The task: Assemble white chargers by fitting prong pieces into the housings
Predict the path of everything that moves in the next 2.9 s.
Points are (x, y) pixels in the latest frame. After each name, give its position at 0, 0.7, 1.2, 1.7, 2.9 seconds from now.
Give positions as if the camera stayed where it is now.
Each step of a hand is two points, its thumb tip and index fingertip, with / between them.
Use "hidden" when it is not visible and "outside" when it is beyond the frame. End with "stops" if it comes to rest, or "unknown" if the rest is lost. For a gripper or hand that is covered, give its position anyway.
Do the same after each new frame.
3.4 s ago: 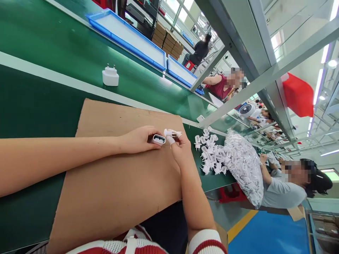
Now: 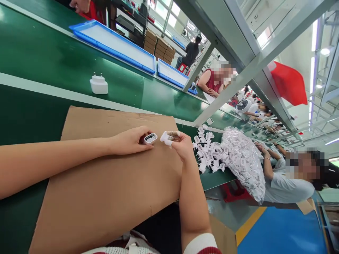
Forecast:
white charger housing: (150, 139) (151, 141) (150, 140) (149, 139) outside
white prong piece: (166, 138) (166, 136) (160, 138) (159, 135) outside
right hand: (163, 141)/(166, 133) (164, 134)/(161, 131) (157, 137)/(151, 135) (156, 137)/(150, 137) (165, 131)/(165, 129)

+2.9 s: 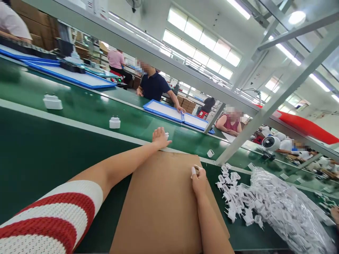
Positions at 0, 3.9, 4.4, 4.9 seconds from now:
white charger housing: (166, 135) (105, 119) (105, 119) hidden
white prong piece: (194, 171) (105, 114) (105, 114) hidden
white charger housing: (210, 153) (210, 153) (210, 153) (167, 141)

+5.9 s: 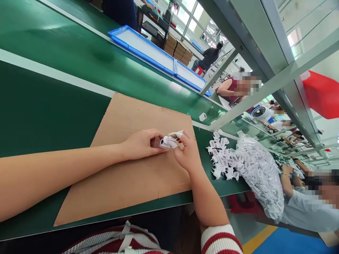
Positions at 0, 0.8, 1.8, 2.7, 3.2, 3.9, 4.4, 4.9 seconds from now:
white charger housing: (165, 143) (164, 144) hidden (87, 63) stops
white prong piece: (172, 141) (167, 141) hidden (84, 51) stops
white charger housing: (202, 117) (202, 117) (202, 117) (180, 117) (170, 133) (172, 138) stops
white charger housing: hidden (207, 121) (207, 121) (207, 121) (207, 121) (207, 121) (207, 121) (170, 102)
white prong piece: hidden hidden (209, 134) (178, 141) (179, 142) (179, 133) (183, 136) (190, 132)
right hand: (174, 144)/(168, 138) (174, 147)/(168, 144) (205, 134)/(206, 136) (185, 141)/(183, 137) (177, 144)/(180, 137) (182, 133)/(181, 128) (181, 135)/(182, 132) (189, 130)/(187, 131)

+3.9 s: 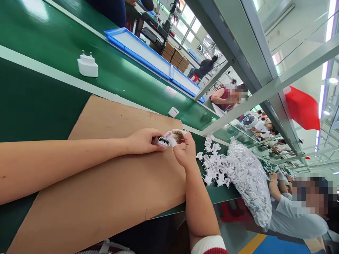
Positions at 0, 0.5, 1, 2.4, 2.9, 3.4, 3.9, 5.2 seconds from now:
white charger housing: (173, 112) (173, 112) (165, 106) (124, 161) (120, 163) (122, 160) (120, 163) (148, 86)
white prong piece: (171, 138) (175, 141) (208, 148) (134, 158) (133, 158) (135, 156) (120, 162) (151, 81)
left hand: (166, 149)/(164, 143) (165, 150)/(160, 146) (169, 112)/(157, 98) (148, 161)/(142, 159) (148, 161)/(139, 161) (149, 161)/(145, 157) (142, 156)/(144, 145) (142, 96)/(137, 94)
right hand: (173, 138)/(173, 132) (173, 139)/(174, 136) (181, 134)/(180, 135) (156, 154)/(148, 151) (155, 154)/(148, 154) (155, 157)/(149, 153) (156, 158)/(150, 151) (175, 140)/(183, 135)

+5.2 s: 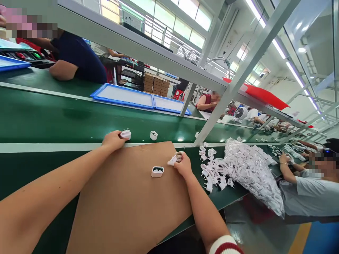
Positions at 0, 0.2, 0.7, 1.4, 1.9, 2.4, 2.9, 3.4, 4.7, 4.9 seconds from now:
white charger housing: (126, 135) (129, 132) (50, 142) stops
white prong piece: (126, 132) (128, 129) (46, 136) (46, 136) (46, 136) (46, 136) (46, 136) (46, 136) hidden hidden
white charger housing: (154, 135) (154, 135) (150, 137) (137, 186) (135, 188) (137, 188) (141, 188) (129, 141) (95, 132) (95, 132)
white prong piece: (173, 160) (173, 158) (176, 156) (150, 181) (148, 182) (148, 182) (148, 182) (129, 137) (94, 126) (94, 126)
white charger housing: (197, 135) (197, 135) (197, 135) (197, 135) (197, 135) (197, 135) (197, 135) (197, 135) (144, 135) (140, 167)
left hand: (129, 136)/(124, 136) (132, 129)/(119, 126) (149, 138)/(147, 133) (148, 188)/(147, 189) (148, 189)/(144, 192) (148, 188)/(144, 192) (149, 189)/(147, 187) (134, 145)/(132, 139) (149, 139)/(148, 135) (146, 170)/(147, 164)
right hand: (167, 162)/(174, 155) (171, 156)/(171, 155) (176, 156)/(176, 151) (150, 182)/(142, 179) (151, 184)/(141, 186) (153, 184)/(142, 187) (151, 187)/(144, 184) (200, 161)/(199, 154) (180, 156)/(179, 159) (176, 163)/(174, 162)

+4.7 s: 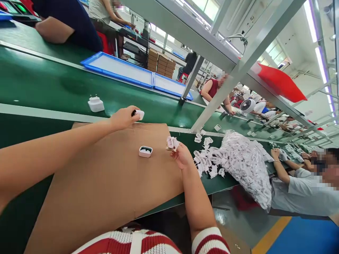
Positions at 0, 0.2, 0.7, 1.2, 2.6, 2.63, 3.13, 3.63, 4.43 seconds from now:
white charger housing: (138, 114) (129, 146) (140, 163) (138, 163) (133, 166) (132, 167) (125, 113) (113, 108) (113, 108)
white prong piece: (172, 143) (166, 147) (134, 160) (130, 160) (133, 163) (132, 165) (125, 109) (113, 102) (113, 102)
white charger housing: hidden hidden hidden (173, 122) (173, 122) (173, 122) (173, 122) (173, 122) (157, 117)
white prong piece: hidden hidden hidden hidden hidden hidden hidden (186, 137) (175, 139)
left hand: (140, 117)/(140, 114) (131, 148)/(134, 143) (131, 169)/(131, 167) (129, 168)/(125, 170) (128, 170)/(133, 164) (128, 170)/(133, 165) (128, 114)/(121, 112) (155, 117)/(155, 107) (159, 121)/(159, 108)
right hand: (170, 139)/(170, 142) (164, 145)/(163, 144) (137, 163)/(134, 157) (141, 163)/(127, 160) (135, 165)/(132, 154) (135, 163)/(133, 150) (190, 143)/(190, 140) (186, 138)/(186, 134) (172, 138)/(174, 136)

